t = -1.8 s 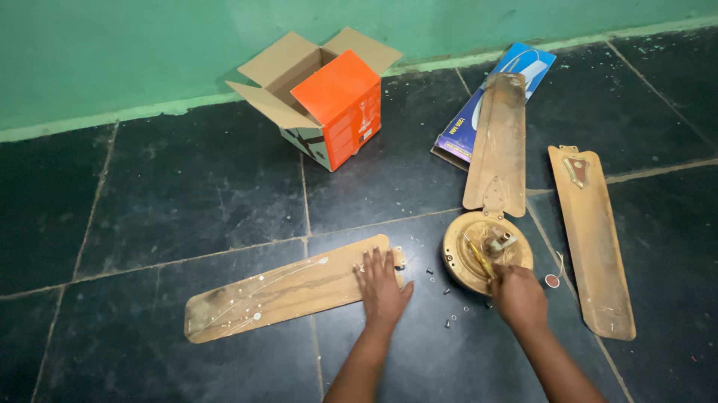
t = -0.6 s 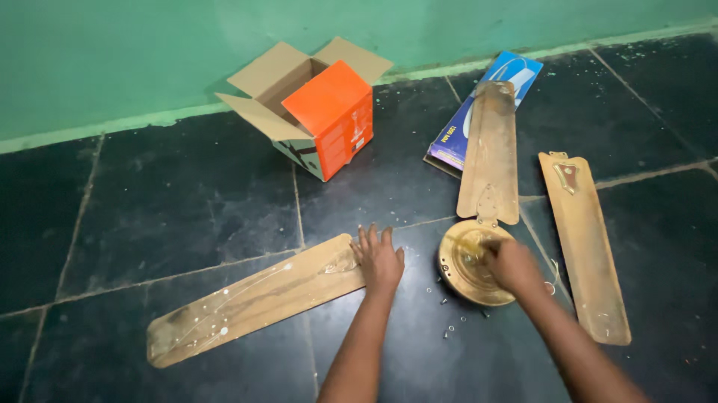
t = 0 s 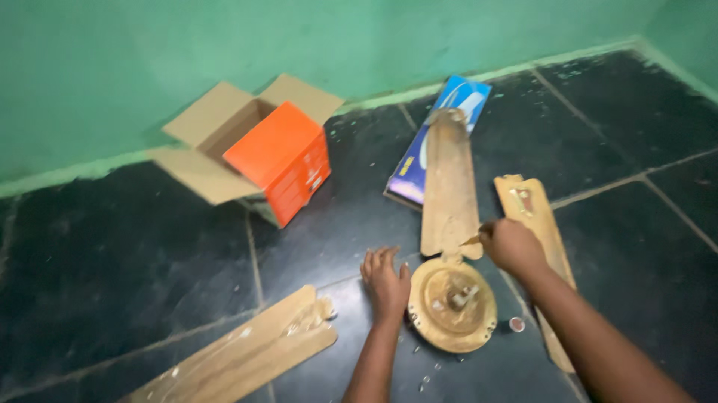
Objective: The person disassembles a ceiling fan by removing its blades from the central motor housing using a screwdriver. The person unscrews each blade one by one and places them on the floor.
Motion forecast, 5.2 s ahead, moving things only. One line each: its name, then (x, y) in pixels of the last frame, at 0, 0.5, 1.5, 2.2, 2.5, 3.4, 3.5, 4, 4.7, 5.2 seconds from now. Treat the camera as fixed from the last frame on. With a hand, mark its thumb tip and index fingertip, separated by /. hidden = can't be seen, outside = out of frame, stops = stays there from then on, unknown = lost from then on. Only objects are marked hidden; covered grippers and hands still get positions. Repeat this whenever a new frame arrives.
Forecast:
yellow-handled screwdriver: (473, 240) (494, 241) hidden (520, 234) (510, 256) (487, 252) (486, 251) (484, 255) stops
left hand: (405, 266)/(396, 248) (437, 245)/(429, 225) (526, 198)/(530, 162) (477, 204)/(479, 188) (437, 242)/(444, 227) (415, 315)/(437, 272) (420, 318)/(441, 272) (439, 318)/(445, 274) (451, 309)/(454, 285) (453, 298)/(440, 288)
right hand: (482, 235)/(482, 233) (509, 239)/(505, 234) (567, 225)/(565, 224) (528, 244)/(522, 239) (527, 249)/(515, 245) (495, 250)/(495, 248) (493, 250)/(493, 245) stops

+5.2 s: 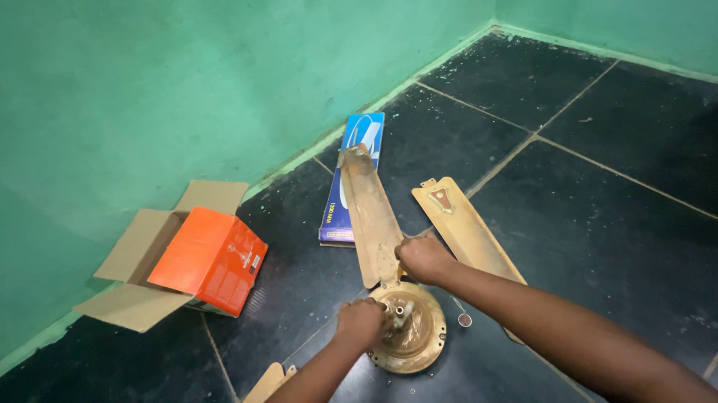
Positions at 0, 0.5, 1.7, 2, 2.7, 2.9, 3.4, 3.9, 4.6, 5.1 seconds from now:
left hand: (392, 321)/(381, 316) (389, 276)/(383, 263) (391, 277)/(389, 258) (405, 277)/(402, 264) (404, 269)/(405, 259) (400, 272)/(405, 262) (410, 295)/(394, 271) (422, 337)/(392, 284) (421, 351)/(408, 293) (411, 342)/(410, 294)
right hand: (405, 263)/(406, 260) (402, 268)/(401, 262) (410, 263)/(406, 265) (413, 260)/(407, 262) (404, 269)/(416, 267) (394, 264)/(417, 264) (409, 277)/(417, 273) (406, 281)/(414, 274) (413, 275)/(413, 274) (408, 272)/(409, 267)

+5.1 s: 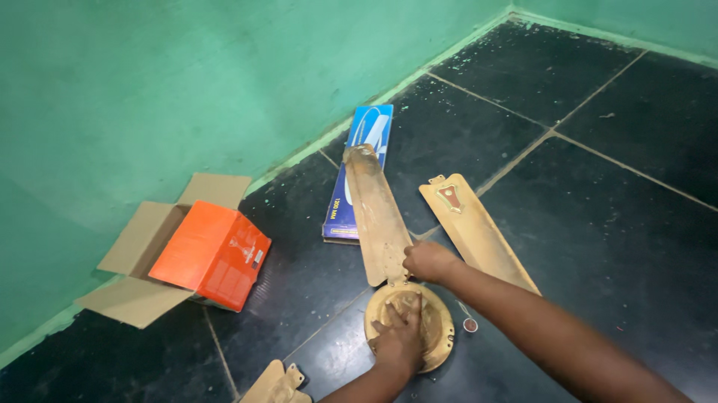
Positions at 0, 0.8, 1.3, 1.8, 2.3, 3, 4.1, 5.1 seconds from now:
left hand: (416, 347)/(416, 298) (423, 361)/(416, 295) (420, 343)/(415, 294) (397, 331)/(386, 288) (370, 305)/(363, 279) (403, 274)/(400, 249) (365, 281)/(368, 258) (395, 323)/(411, 297)
right hand: (414, 275)/(415, 269) (412, 269)/(410, 266) (416, 282)/(417, 282) (412, 281)/(405, 257) (416, 273)/(417, 270) (400, 269)/(395, 258) (414, 268)/(406, 264) (416, 268)/(408, 266)

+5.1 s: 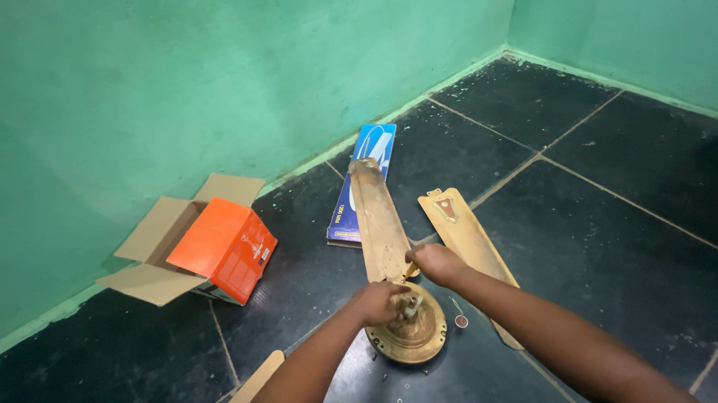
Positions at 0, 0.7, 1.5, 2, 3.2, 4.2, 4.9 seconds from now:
left hand: (396, 311)/(411, 289) (377, 326)/(410, 295) (392, 318)/(408, 298) (387, 323)/(401, 302) (386, 319)/(400, 301) (399, 269)/(393, 234) (404, 268)/(395, 259)
right hand: (417, 262)/(409, 261) (411, 263)/(411, 258) (415, 261)/(407, 255) (408, 275)/(405, 273) (403, 261)/(397, 255) (400, 261)/(390, 252) (399, 261)/(406, 255)

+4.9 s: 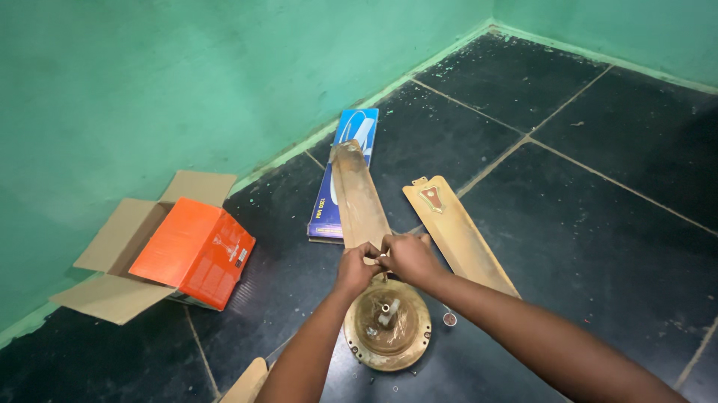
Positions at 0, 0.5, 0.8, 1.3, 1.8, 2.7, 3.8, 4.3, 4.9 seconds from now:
yellow-handled screwdriver: (384, 266) (382, 265) (381, 265) (382, 266) (377, 264) (381, 268) (384, 263) (386, 268) (377, 216)
left hand: (386, 267)/(377, 258) (382, 269)/(375, 258) (381, 271)/(375, 261) (381, 273)/(376, 255) (383, 273)/(373, 262) (388, 278)/(379, 263) (379, 277)/(377, 256) (383, 277)/(377, 261) (373, 210)/(381, 224)
right hand: (380, 262)/(388, 254) (385, 262)/(376, 262) (379, 266)/(382, 261) (388, 271)/(378, 267) (376, 270)/(378, 263) (382, 269)/(383, 264) (393, 258)/(389, 253) (398, 274)/(403, 262) (369, 242)/(371, 241)

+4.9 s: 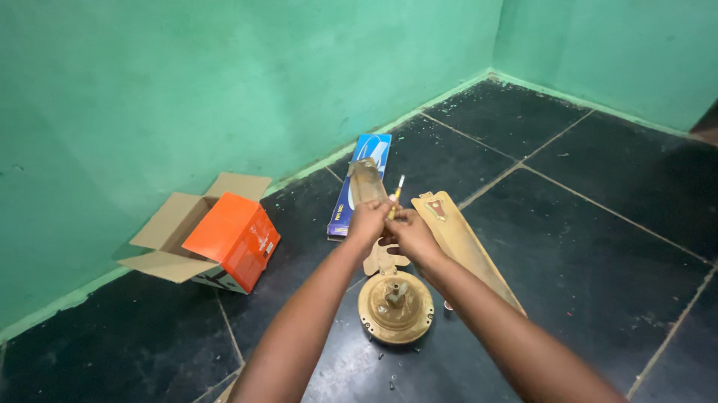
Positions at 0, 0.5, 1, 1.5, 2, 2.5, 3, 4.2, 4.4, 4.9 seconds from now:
yellow-handled screwdriver: (395, 201) (436, 250) (428, 250) (429, 249) (432, 245) (428, 246) (417, 253) (431, 248) (434, 249) (441, 257)
left hand: (392, 198)/(397, 211) (368, 272)/(365, 269) (368, 270)/(371, 267) (392, 267)/(397, 268) (390, 272)/(393, 269) (377, 254)/(374, 252) (337, 280)/(339, 281) (389, 259)/(391, 259) (393, 264)/(393, 262) (393, 262)/(397, 262)
right hand: (388, 220)/(389, 221) (433, 259)/(427, 257) (427, 260)/(421, 257) (427, 256)/(424, 254) (429, 253)/(425, 250) (427, 255)/(423, 253) (415, 263)/(412, 262) (431, 261)/(430, 262) (436, 263)/(435, 262) (443, 270)/(441, 269)

